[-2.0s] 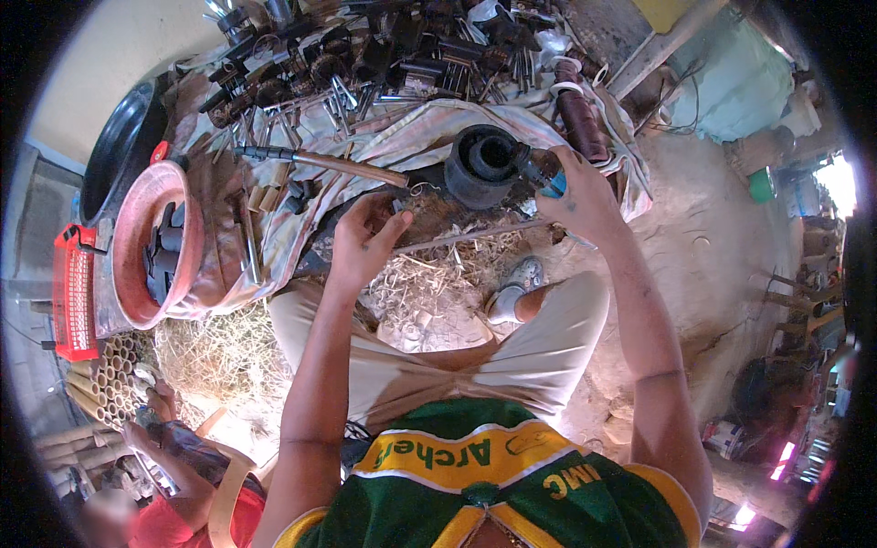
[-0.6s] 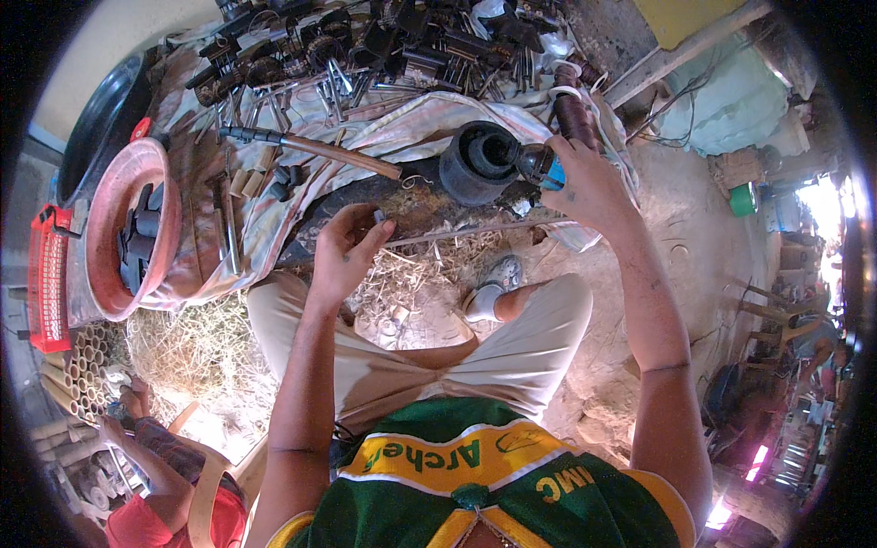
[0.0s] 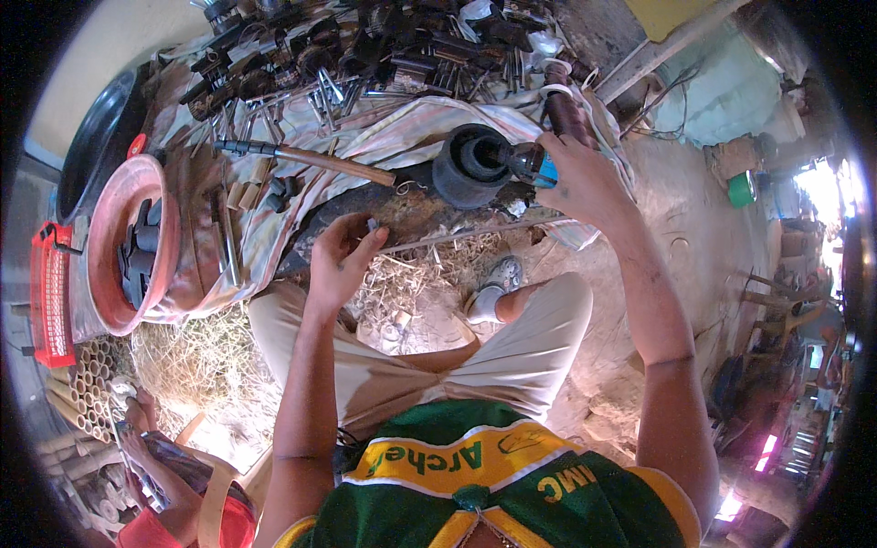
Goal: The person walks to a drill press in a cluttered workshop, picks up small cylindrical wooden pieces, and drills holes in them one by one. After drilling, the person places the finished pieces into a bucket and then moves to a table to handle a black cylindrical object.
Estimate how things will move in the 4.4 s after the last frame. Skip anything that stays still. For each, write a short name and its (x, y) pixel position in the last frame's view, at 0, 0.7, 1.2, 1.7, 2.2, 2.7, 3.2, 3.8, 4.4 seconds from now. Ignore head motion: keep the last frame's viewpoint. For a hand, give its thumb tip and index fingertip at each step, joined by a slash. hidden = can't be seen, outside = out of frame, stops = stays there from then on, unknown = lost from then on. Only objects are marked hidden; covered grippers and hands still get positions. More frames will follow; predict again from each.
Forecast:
dark plastic bottle with blue label: (534, 166) (527, 175) (491, 236) (487, 245) (482, 251) (489, 250) (520, 243) (638, 162) (621, 153)
small grey bottle cap: (373, 225) (393, 197) (490, 219) (481, 240) (483, 249) (499, 249) (534, 245) (675, 151) (649, 142)
left hand: (382, 232)/(373, 222) (396, 214)/(381, 192) (471, 241)/(470, 205) (473, 257)/(472, 226) (467, 265)/(462, 236) (472, 265)/(477, 237) (494, 270)/(505, 229) (435, 220)/(432, 175) (373, 247)/(366, 217)
right hand: (547, 189)/(547, 144) (518, 199)/(542, 155) (473, 260)/(488, 213) (472, 267)/(486, 217) (469, 272)/(482, 225) (472, 274)/(487, 220) (506, 275)/(517, 210) (618, 163)/(630, 146) (607, 152)/(626, 142)

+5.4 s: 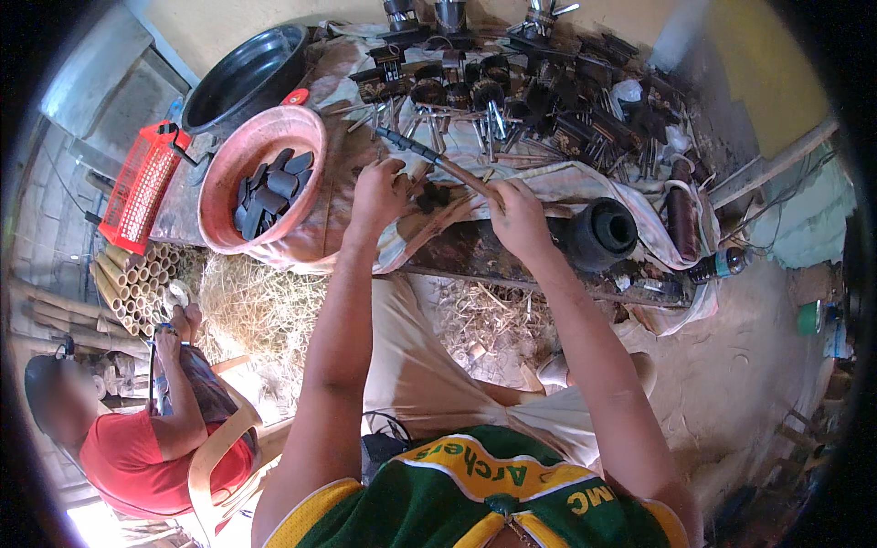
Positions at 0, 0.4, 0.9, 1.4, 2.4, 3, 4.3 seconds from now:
wooden-handled metal rod tool: (463, 175) (464, 171) (480, 206) (505, 264) (525, 274) (528, 273) (503, 225)
bunch of short black tube pieces: (410, 145) (413, 141) (423, 139) (427, 153) (418, 144) stops
small pale wooden cylinder: hidden hidden hidden hidden (389, 182) (389, 182) (505, 259)
left hand: (403, 177)/(401, 165) (399, 180)/(395, 170) (419, 151)/(423, 156) (446, 141)/(451, 162) (431, 208)/(453, 188) (407, 146)/(407, 126) (475, 264)/(474, 243)
right hand: (492, 199)/(493, 185) (491, 201)/(490, 182) (510, 250)/(515, 228) (523, 312)/(530, 284) (534, 328)/(544, 302) (534, 325)/(545, 302) (510, 264)/(510, 250)

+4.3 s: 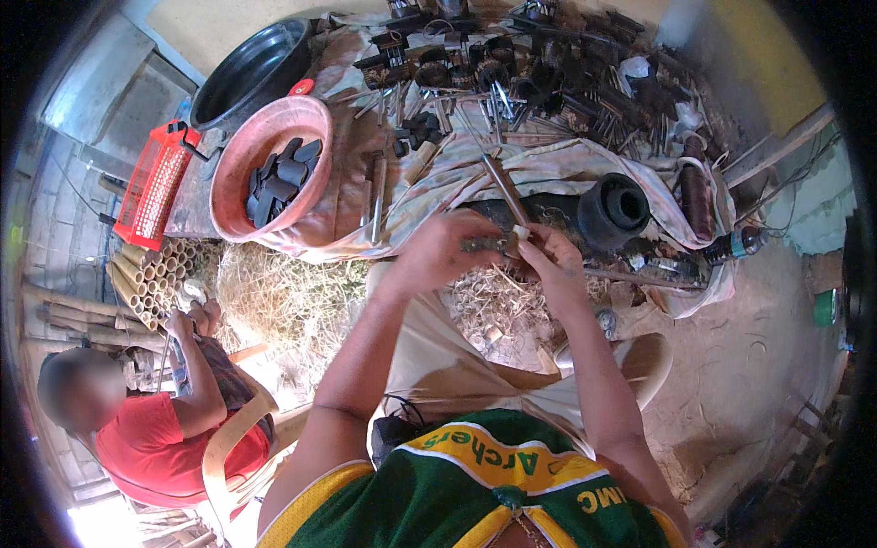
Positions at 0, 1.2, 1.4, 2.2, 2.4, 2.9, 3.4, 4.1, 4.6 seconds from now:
small pale wooden cylinder: (515, 238) (674, 337) (679, 345) (658, 328) (660, 328) (658, 325) (649, 324) (644, 322) (641, 322)
small paintbrush: (669, 266) (669, 266) (670, 264) (624, 171) (624, 177) (618, 187) (613, 184) (617, 189) (613, 221)
left hand: (484, 243)/(482, 222) (654, 277)/(662, 257) (647, 268)/(657, 250) (621, 170)/(609, 153) (626, 184)/(617, 162) (624, 200)/(618, 179) (630, 196)/(621, 176) (623, 203)/(617, 183) (597, 245)/(616, 225)
right hand: (521, 243)/(521, 229) (659, 344)/(671, 329) (667, 351)/(681, 338) (647, 336)/(657, 323) (647, 337)/(657, 326) (646, 334)/(655, 321) (636, 335)/(648, 317) (633, 335)/(643, 317) (630, 335)/(640, 317)

